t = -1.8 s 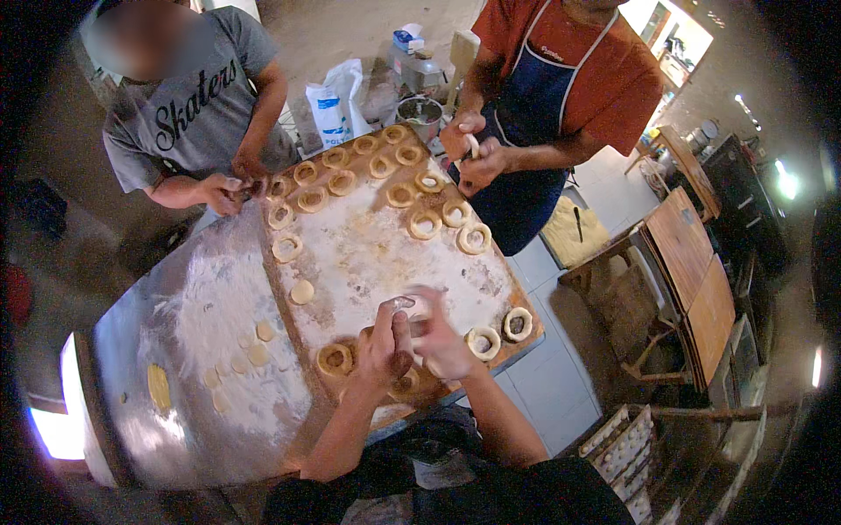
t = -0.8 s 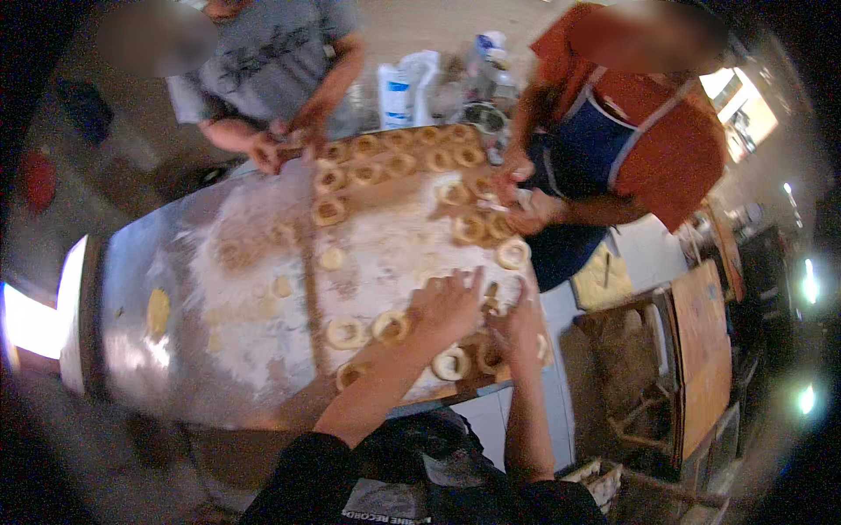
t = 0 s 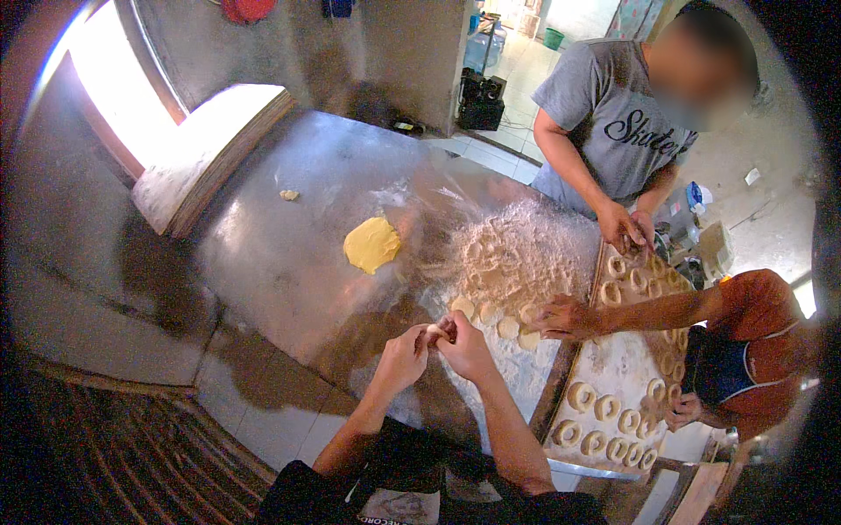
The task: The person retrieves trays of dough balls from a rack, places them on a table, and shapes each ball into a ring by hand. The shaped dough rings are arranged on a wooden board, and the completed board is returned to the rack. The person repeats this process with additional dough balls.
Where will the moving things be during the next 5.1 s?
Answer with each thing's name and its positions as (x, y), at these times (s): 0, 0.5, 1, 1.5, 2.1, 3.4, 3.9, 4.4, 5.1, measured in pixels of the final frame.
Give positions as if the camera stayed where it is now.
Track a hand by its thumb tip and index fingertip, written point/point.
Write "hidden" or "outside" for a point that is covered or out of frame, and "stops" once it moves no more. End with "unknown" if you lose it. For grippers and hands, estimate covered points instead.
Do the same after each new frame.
pale dough piece 2: (435, 331) (441, 320) (544, 326) (669, 408) (688, 414) (662, 414) stops
pale dough piece 3: hidden hidden hidden hidden hidden (494, 325) (503, 311) (580, 334) (623, 366)
left hand: (431, 335)/(425, 327) (436, 325)/(438, 297) (541, 327)/(529, 315) (677, 395)/(673, 390) (695, 407)/(693, 400) (484, 341)/(479, 332) (502, 309)/(502, 285) (583, 341)/(579, 328) (623, 349)/(621, 340)
right hand: (437, 334)/(447, 323) (445, 325)/(451, 302) (582, 336)/(573, 312) (672, 398)/(679, 385) (700, 406)/(698, 395) (502, 330)/(513, 321) (515, 313)/(513, 294) (611, 340)/(600, 317) (632, 351)/(635, 332)

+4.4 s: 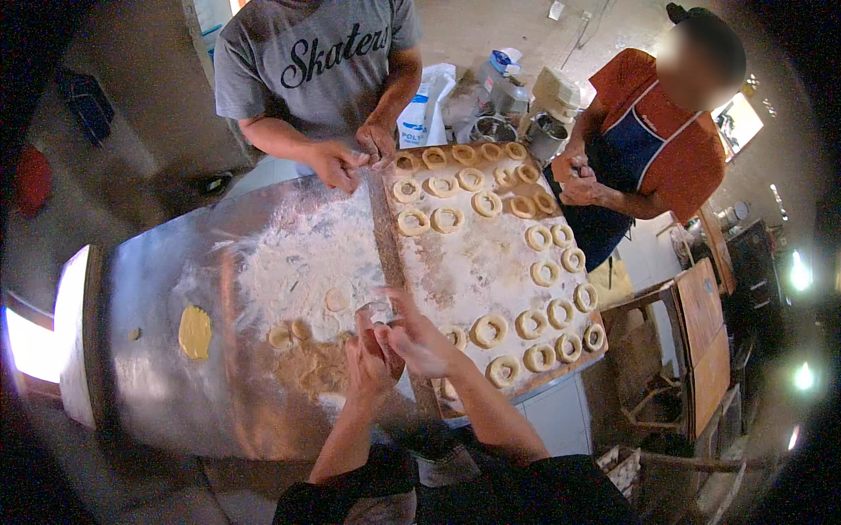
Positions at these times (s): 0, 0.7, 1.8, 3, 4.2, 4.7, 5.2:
pale dough piece 3: (382, 319) (477, 307) (440, 307) stops
pale dough piece 4: hidden hidden hidden (330, 370) (507, 284) (483, 300) (485, 299)
left hand: (384, 327)/(378, 314) (456, 296)/(448, 286) (358, 349)/(333, 331) (294, 350)/(299, 339) (498, 264)/(474, 249) (470, 298)/(458, 264) (377, 427)/(361, 419)
right hand: (400, 316)/(388, 290) (465, 293)/(460, 267) (363, 319)/(367, 297) (312, 349)/(315, 314) (511, 258)/(503, 249) (488, 295)/(500, 258) (648, 336)/(643, 344)

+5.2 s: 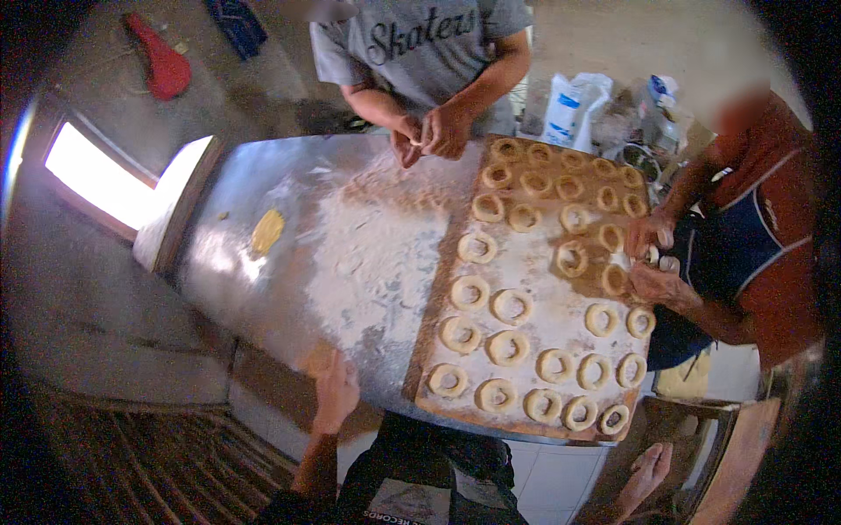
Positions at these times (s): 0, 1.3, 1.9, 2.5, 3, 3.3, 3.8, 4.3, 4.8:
wooden board of dough rings: (549, 282) (549, 282) (549, 282) (549, 282) (558, 287) (616, 361) (579, 523) outside outside
pale dough piece 1: (594, 371) (594, 371) (594, 371) (594, 371) (564, 385) (538, 446) outside outside outside
pale dough piece 2: (631, 371) (631, 371) (631, 371) (631, 371) (603, 399) (556, 480) outside outside outside
pale dough piece 3: (469, 293) (469, 293) (469, 293) (469, 293) (461, 263) (545, 283) (617, 457) (670, 517) outside
pale dough piece 4: (511, 306) (511, 306) (511, 306) (511, 306) (500, 291) (559, 330) (589, 491) outside outside
left hand: (352, 362)/(344, 346) (401, 383)/(397, 373) (429, 364)/(417, 360) (406, 334)/(382, 322) (428, 290)/(442, 298) (537, 308)/(536, 325) (606, 383)/(587, 404) (690, 476)/(666, 474) (698, 512)/(678, 514)
right hand: (659, 443)/(649, 448) (617, 430)/(629, 425) (632, 414)/(627, 414) (658, 380)/(628, 389) (616, 436)/(587, 429) (533, 520)/(527, 499) outside outside outside

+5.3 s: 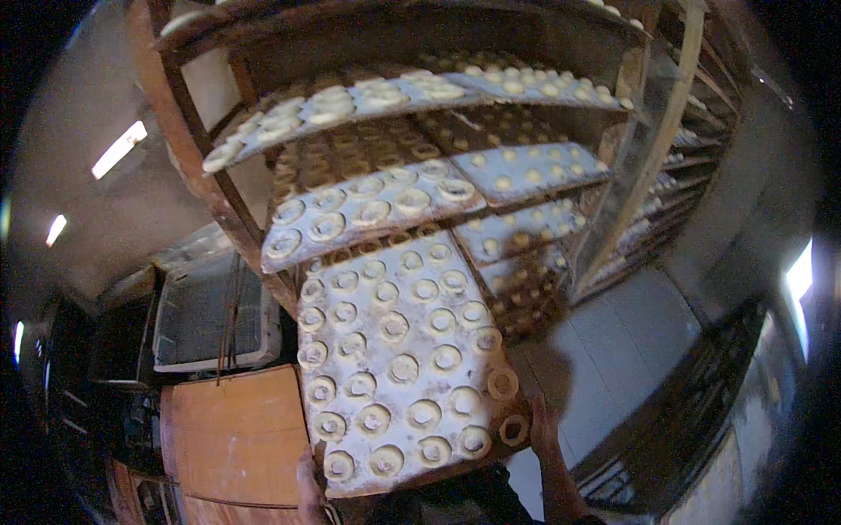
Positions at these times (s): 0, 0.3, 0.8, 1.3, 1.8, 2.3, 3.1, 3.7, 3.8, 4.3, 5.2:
wooden board of dough rings: (398, 352) (407, 361) (408, 331) (394, 276) (319, 241) hidden hidden hidden hidden hidden hidden
pale dough piece 1: (464, 400) (473, 413) (451, 345) (426, 280) hidden hidden hidden hidden hidden hidden hidden
pale dough piece 2: (502, 385) (513, 392) (474, 336) (449, 273) hidden hidden hidden hidden hidden hidden hidden
pale dough piece 3: (321, 390) (326, 399) (343, 315) hidden hidden hidden hidden hidden hidden hidden hidden
pale dough piece 4: (360, 386) (368, 395) (378, 313) (352, 265) hidden hidden hidden hidden hidden hidden hidden
pale dough piece 5: hidden hidden hidden hidden hidden hidden (715, 463) (737, 450) (742, 448) (742, 430) (697, 461)
left hand: (312, 455)/(319, 442) (345, 510)/(335, 484) (343, 425)/(339, 396) (330, 351)/(327, 327) (266, 282)/(271, 277) (557, 348)/(553, 348) (733, 437)/(737, 441) (752, 436)/(752, 440) (753, 435)/(756, 439) (753, 428)/(747, 439) (720, 460)/(716, 466)
right hand: (529, 409)/(528, 402) (555, 418)/(533, 418) (549, 344)/(529, 342) (527, 268)/(505, 270) (402, 249)/(396, 253) (628, 394)/(627, 392) (730, 455)/(725, 464) (749, 447)/(747, 458) (752, 446)/(754, 456) (767, 419)/(762, 439) (722, 470)/(713, 480)

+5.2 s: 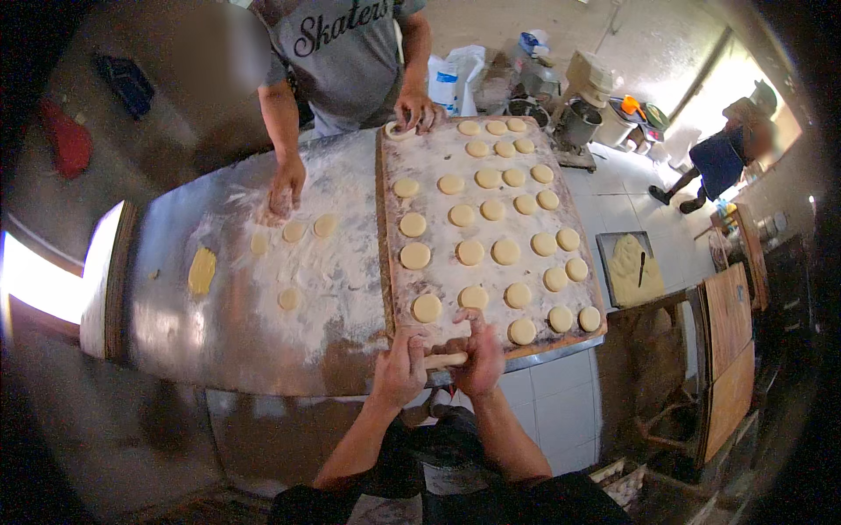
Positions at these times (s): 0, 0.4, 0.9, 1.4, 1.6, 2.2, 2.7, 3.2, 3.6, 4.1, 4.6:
pale dough piece 5: (445, 358) (430, 350) stops
pale dough piece 7: (427, 307) (427, 307) (424, 298) (282, 308) (283, 307) (287, 303) stops
pale dough piece 8: (473, 298) (473, 298) (472, 302) (308, 266) (292, 278) (294, 284) (368, 291) (418, 299) stops
pale dough piece 9: (415, 256) (415, 256) (415, 256) (415, 256) (415, 256) (415, 256) (415, 256) (415, 256) (415, 256) (419, 260) (316, 307)
pale dough piece 10: (469, 252) (469, 252) (469, 252) (469, 252) (469, 252) (469, 252) (469, 252) (469, 252) (469, 252) (474, 256) (317, 262)
left hand: (421, 343)/(422, 333) (412, 311)/(386, 288) (431, 323)/(425, 293) (272, 276)/(264, 267) (284, 286)/(280, 282) (283, 281)/(277, 265) (345, 273)/(344, 267) (410, 281)/(406, 274) (403, 265)/(384, 251) (416, 268)/(403, 248) (306, 305)/(304, 294)
right hand: (452, 334)/(439, 313) (435, 323)/(461, 291) (479, 313)/(490, 294) (304, 271)/(310, 256) (295, 279)/(307, 267) (298, 267)/(299, 248) (355, 268)/(363, 243) (418, 283)/(419, 261) (433, 266)/(457, 249) (469, 262)/(482, 251) (315, 264)/(316, 247)

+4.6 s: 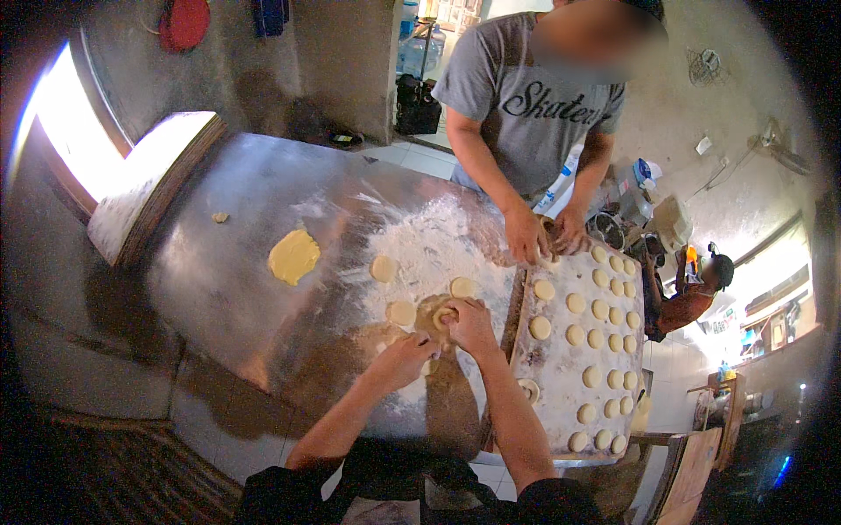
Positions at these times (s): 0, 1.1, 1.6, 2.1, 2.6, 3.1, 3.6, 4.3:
pale dough piece 10: (445, 315) (478, 335) (538, 359) (563, 355) (536, 354) stops
pale dough piece 11: (540, 327) (540, 327) (540, 327) (540, 327) (540, 327) (493, 316) hidden hidden
pale dough piece 12: (574, 335) (574, 335) (574, 335) (574, 335) (574, 335) (539, 322) (460, 304) (474, 327)
left hand: (431, 357)/(434, 346) (477, 324)/(479, 315) (540, 346)/(535, 340) (562, 348)/(564, 331) (532, 348)/(525, 316) (501, 320)/(503, 302) (456, 310)/(447, 302) (479, 321)/(480, 313)
right hand: (450, 319)/(457, 303) (501, 318)/(491, 300) (557, 348)/(556, 333) (582, 345)/(576, 326) (542, 350)/(562, 326) (532, 328)/(541, 315) (461, 315)/(471, 303) (504, 323)/(502, 307)

